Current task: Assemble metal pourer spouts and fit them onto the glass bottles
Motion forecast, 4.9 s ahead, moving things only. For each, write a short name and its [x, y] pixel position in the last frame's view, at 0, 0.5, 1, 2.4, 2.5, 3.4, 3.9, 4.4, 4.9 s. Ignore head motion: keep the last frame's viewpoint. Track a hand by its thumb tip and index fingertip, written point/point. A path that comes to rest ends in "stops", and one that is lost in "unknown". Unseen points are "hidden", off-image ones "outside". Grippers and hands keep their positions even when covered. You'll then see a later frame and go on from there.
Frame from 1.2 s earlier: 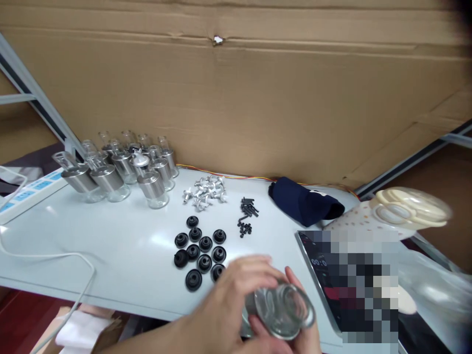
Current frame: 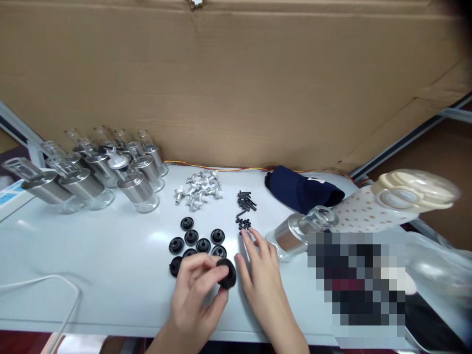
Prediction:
black ribbed stopper: [226, 273] [244, 300] [247, 272] stops
metal pourer spout: hidden hidden hidden [243, 289] [236, 280] [236, 283] [240, 285] [246, 285] [247, 288]
small black spout cap: hidden [243, 240] [243, 240] [243, 240] [243, 240] [247, 254] [246, 264] [252, 266] [261, 268]
left hand: [216, 283]/[230, 277] [245, 301]/[247, 311] [235, 287]/[248, 261] [232, 295]/[256, 296] [232, 291]/[249, 280] [240, 298]/[246, 279] [242, 306]/[250, 284] [244, 310]/[258, 282] [244, 309]/[262, 292]
right hand: [242, 254]/[239, 233] [250, 257]/[243, 242] [245, 279]/[240, 259] [253, 256]/[251, 263] [254, 249]/[250, 244] [256, 247]/[251, 247] [248, 253]/[244, 259] [248, 257]/[242, 266] [262, 268]/[260, 263]

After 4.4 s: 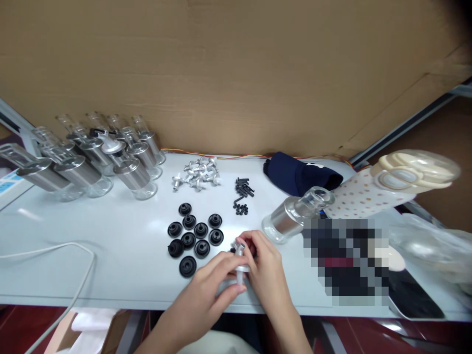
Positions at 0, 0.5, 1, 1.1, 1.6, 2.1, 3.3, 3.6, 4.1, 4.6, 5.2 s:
metal pourer spout: [240, 264] [242, 266] [240, 267] [236, 268] [229, 271] [225, 271] [230, 268] [231, 268] [232, 271] [234, 274] [235, 277]
small black spout cap: [244, 242] [251, 242] [243, 245] [240, 248] [234, 250] [234, 255] [244, 254] [246, 252] [245, 255] [248, 259] [249, 262]
left hand: [239, 285]/[252, 260] [238, 284]/[256, 269] [246, 292]/[254, 268] [246, 292]/[251, 271] [228, 278]/[242, 271] [229, 282]/[233, 271] [226, 273]/[243, 261] [226, 273]/[248, 248] [230, 276]/[245, 257] [233, 278]/[250, 259] [232, 283]/[250, 264]
right hand: [243, 239]/[238, 247] [257, 248]/[254, 243] [253, 257]/[244, 254] [251, 259]/[240, 256] [239, 261]/[233, 263] [239, 260]/[232, 260] [249, 255]/[240, 255] [249, 253]/[240, 254] [252, 255]/[246, 261] [255, 254]/[251, 264] [254, 257]/[254, 273]

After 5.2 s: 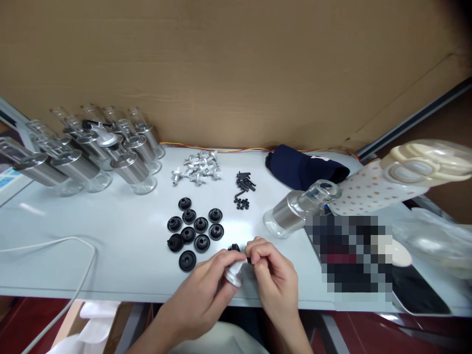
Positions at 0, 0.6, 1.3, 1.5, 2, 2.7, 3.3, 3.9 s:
metal pourer spout: [235, 272] [232, 265] [228, 251] [230, 251] [234, 248] [236, 251] [265, 240] [274, 248]
small black spout cap: [249, 260] [246, 253] [239, 236] [239, 235] [241, 234] [247, 237] [268, 249] [293, 263]
left hand: [233, 278]/[250, 259] [228, 272]/[233, 265] [224, 261]/[226, 249] [226, 261]/[228, 252] [234, 266]/[236, 253] [237, 266]/[233, 251] [231, 262]/[238, 235] [228, 261]/[228, 257]
right hand: [255, 252]/[255, 268] [252, 246]/[248, 245] [225, 266]/[239, 237] [229, 261]/[240, 236] [235, 256]/[241, 236] [234, 262]/[242, 258] [267, 250]/[276, 227] [266, 245]/[273, 239]

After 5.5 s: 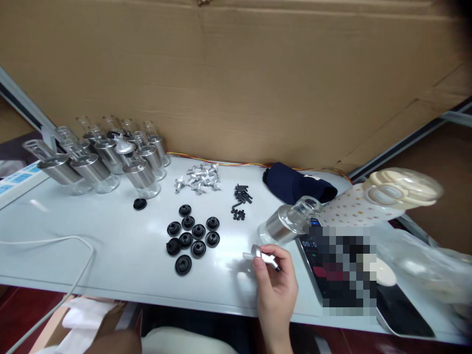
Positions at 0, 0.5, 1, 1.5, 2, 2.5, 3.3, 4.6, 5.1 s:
black ribbed stopper: [139, 204] [139, 204] [140, 205] [134, 206] [228, 251] [229, 251] [221, 254] [224, 257] [229, 251]
metal pourer spout: [260, 255] [350, 224] [342, 228] [248, 248] [248, 250] [244, 256] [235, 260] [235, 258] [237, 246]
right hand: [254, 255]/[258, 252] [336, 226]/[359, 223] [345, 233]/[354, 230] [253, 250]/[251, 246] [253, 253]/[253, 249] [253, 257]/[249, 253] [240, 262]/[233, 257] [241, 256]/[233, 244] [240, 254]/[240, 234]

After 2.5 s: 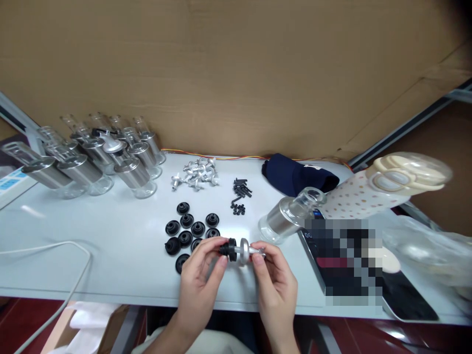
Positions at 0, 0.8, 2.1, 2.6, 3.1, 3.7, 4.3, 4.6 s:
black ribbed stopper: [229, 250] [221, 253] [224, 256] [230, 249] [233, 256] [232, 266] stops
metal pourer spout: [246, 252] [237, 256] [236, 255] [238, 242] hidden hidden hidden hidden
left hand: [224, 255]/[226, 242] [218, 251]/[221, 245] [228, 261]/[229, 251] [227, 256]/[221, 256] [231, 259]/[231, 245] [235, 269]/[234, 263] [236, 279]/[230, 269] [232, 273]/[230, 266]
right hand: [255, 252]/[251, 249] [242, 259]/[235, 254] [243, 252]/[234, 241] [241, 250]/[240, 230] [238, 259]/[231, 245] [239, 268]/[235, 264] [236, 274]/[232, 269] [233, 271]/[230, 265]

